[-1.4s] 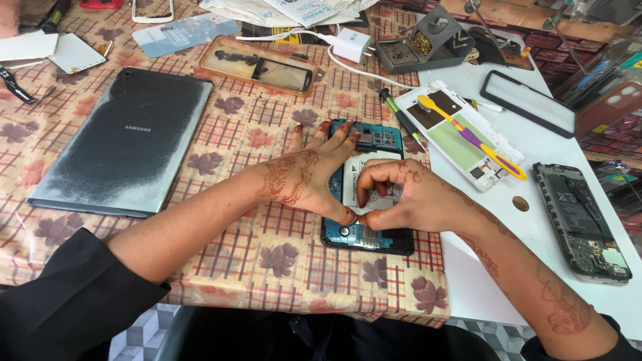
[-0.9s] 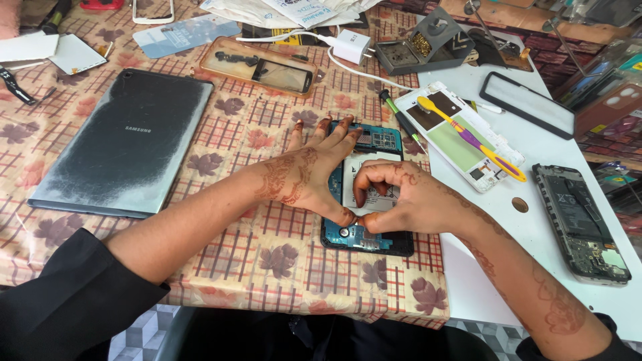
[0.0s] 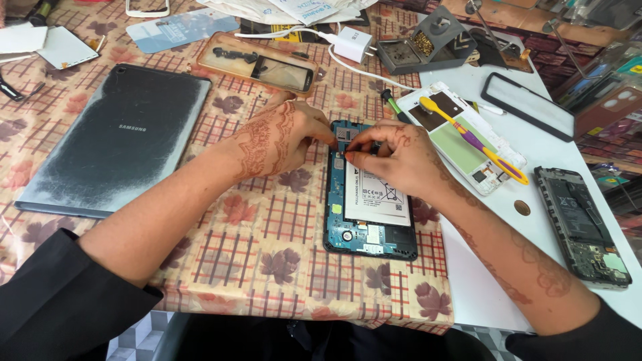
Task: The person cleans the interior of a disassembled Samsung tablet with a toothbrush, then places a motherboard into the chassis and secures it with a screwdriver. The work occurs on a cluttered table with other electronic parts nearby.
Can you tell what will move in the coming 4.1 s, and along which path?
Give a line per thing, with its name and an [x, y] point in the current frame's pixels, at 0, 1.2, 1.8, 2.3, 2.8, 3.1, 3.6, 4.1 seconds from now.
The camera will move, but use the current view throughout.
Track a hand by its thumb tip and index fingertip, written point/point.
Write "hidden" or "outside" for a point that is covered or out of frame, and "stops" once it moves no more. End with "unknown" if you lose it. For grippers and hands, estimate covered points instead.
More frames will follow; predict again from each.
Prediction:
green and black screwdriver: [398, 111] [398, 111] [398, 111] [398, 111] [398, 111] [406, 117] [429, 92] [417, 109]
left hand: [297, 145]/[330, 146] [326, 175]/[326, 148] [325, 173]/[324, 149] [289, 127]/[306, 129] [286, 134]/[296, 116] [280, 129]/[295, 114] [280, 129]/[297, 115] [318, 161]/[337, 138]
right hand: [350, 163]/[351, 154] [350, 158]/[348, 152] [348, 157]/[344, 147] [370, 142]/[361, 131] [406, 131]/[415, 118] [413, 132]/[408, 111] [418, 98]/[459, 46] [421, 130]/[413, 78]

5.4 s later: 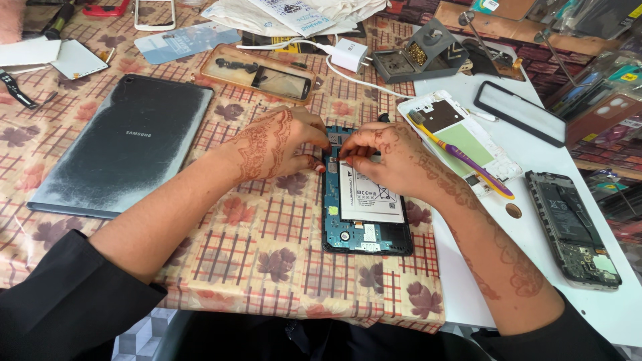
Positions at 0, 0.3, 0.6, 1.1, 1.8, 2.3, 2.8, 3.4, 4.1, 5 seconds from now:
left hand: [319, 173]/[325, 149] [317, 171]/[324, 149] [318, 171]/[324, 148] [319, 171]/[325, 149] [319, 172]/[332, 157] [320, 172]/[332, 149] [319, 172]/[329, 144] [322, 170]/[329, 146] [320, 168]/[327, 155] [317, 158]/[323, 148]

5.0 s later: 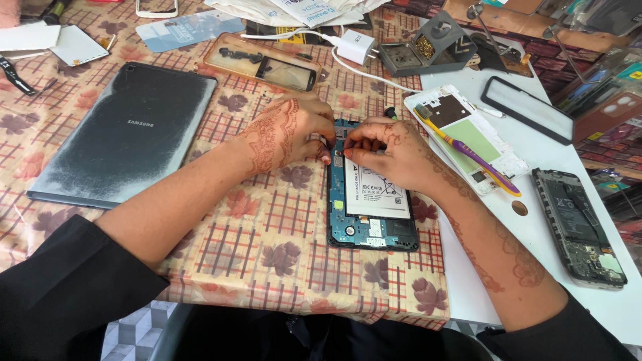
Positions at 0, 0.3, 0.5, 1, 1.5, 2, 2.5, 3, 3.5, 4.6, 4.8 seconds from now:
opened tablet with white battery and blue board: [372, 186] [372, 186] [372, 186] [371, 185] [372, 185] [365, 196] [357, 220] stops
green and black screwdriver: [391, 113] [391, 113] [391, 113] [391, 113] [391, 113] [391, 113] [391, 113] [391, 113] hidden [392, 131] [391, 133]
left hand: [321, 151]/[327, 141] [320, 149]/[327, 141] [322, 154]/[327, 142] [324, 153]/[332, 142] [327, 175]/[329, 126] [329, 181]/[339, 125] [325, 196]/[352, 142] [327, 196]/[340, 150] [322, 201]/[349, 164] [349, 174]/[360, 165] [353, 170]/[363, 162]
right hand: [350, 158]/[348, 148] [351, 158]/[348, 148] [351, 158]/[348, 149] [347, 157]/[346, 148] [355, 157]/[350, 145] [353, 164]/[353, 132] [358, 185]/[358, 146] [356, 183]/[353, 161] [361, 172]/[358, 138] [400, 130]/[409, 94] [393, 137]/[406, 102]

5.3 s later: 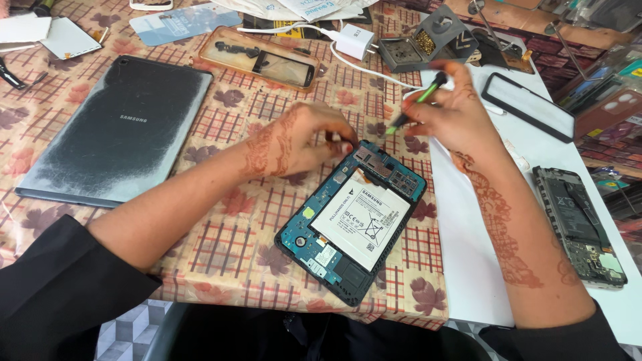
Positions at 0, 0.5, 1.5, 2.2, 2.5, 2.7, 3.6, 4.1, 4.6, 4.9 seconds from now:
opened tablet with white battery and blue board: [355, 219] [355, 219] [355, 219] [351, 194] [359, 195] stops
green and black screwdriver: [414, 106] [397, 121] [399, 139] [412, 86] [361, 106] [358, 104] [354, 106] [385, 95] stops
left hand: [346, 151]/[351, 147] [290, 132]/[305, 109] [288, 118]/[301, 105] [296, 216]/[330, 101] [305, 221]/[331, 103] [304, 218]/[329, 104] [306, 204]/[321, 96] [323, 187]/[324, 121] stops
right hand: [410, 110]/[432, 67] [396, 138]/[404, 100] [394, 142]/[384, 99] [401, 99]/[446, 49] [352, 112]/[396, 77] [347, 117]/[387, 77] [350, 115]/[391, 75] [380, 103]/[428, 66] stops

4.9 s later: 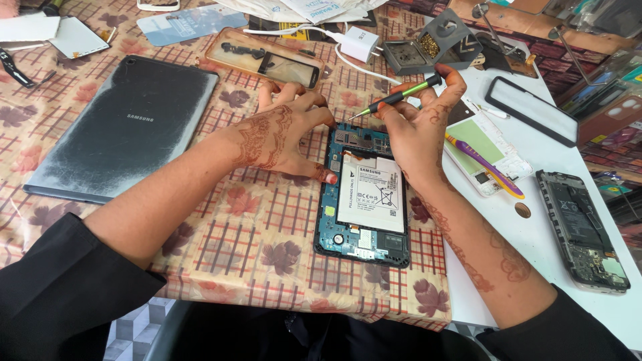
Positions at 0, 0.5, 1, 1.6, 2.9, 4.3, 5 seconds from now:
green and black screwdriver: [396, 97] [397, 95] [396, 95] [393, 95] [391, 104] [392, 102] [383, 92]
right hand: [388, 106]/[433, 69] [383, 104]/[433, 64] [381, 104]/[431, 63] [383, 103]/[432, 63] [383, 106]/[429, 80] [384, 102]/[432, 76] [371, 102]/[423, 57]

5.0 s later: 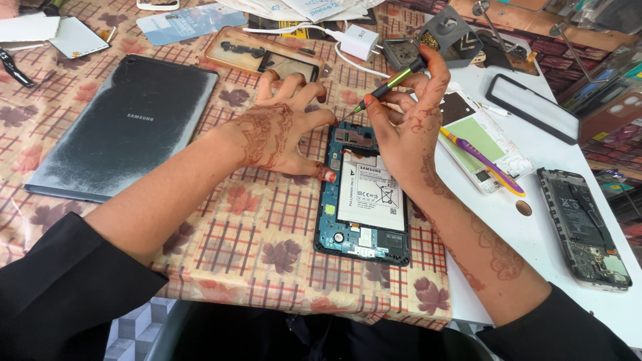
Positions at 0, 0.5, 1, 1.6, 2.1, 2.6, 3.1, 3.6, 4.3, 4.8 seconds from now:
green and black screwdriver: [383, 89] [383, 88] [349, 79] [371, 80] [363, 80] [370, 81] [365, 83] [369, 84] [349, 81] [365, 82]
left hand: [321, 182]/[329, 122] [318, 179]/[328, 122] [328, 182]/[327, 124] [328, 186]/[326, 132] [330, 186]/[326, 130] [328, 189]/[331, 124] [327, 179]/[335, 120] [331, 175]/[332, 125] [334, 177]/[333, 117] [326, 186]/[327, 124]
right hand: [371, 99]/[423, 54] [370, 101]/[418, 51] [348, 92]/[355, 35] [361, 83]/[400, 36] [352, 90]/[394, 38] [355, 88]/[398, 42] [349, 91]/[394, 38] [357, 90]/[401, 44] [335, 103]/[364, 40] [348, 93]/[391, 39]

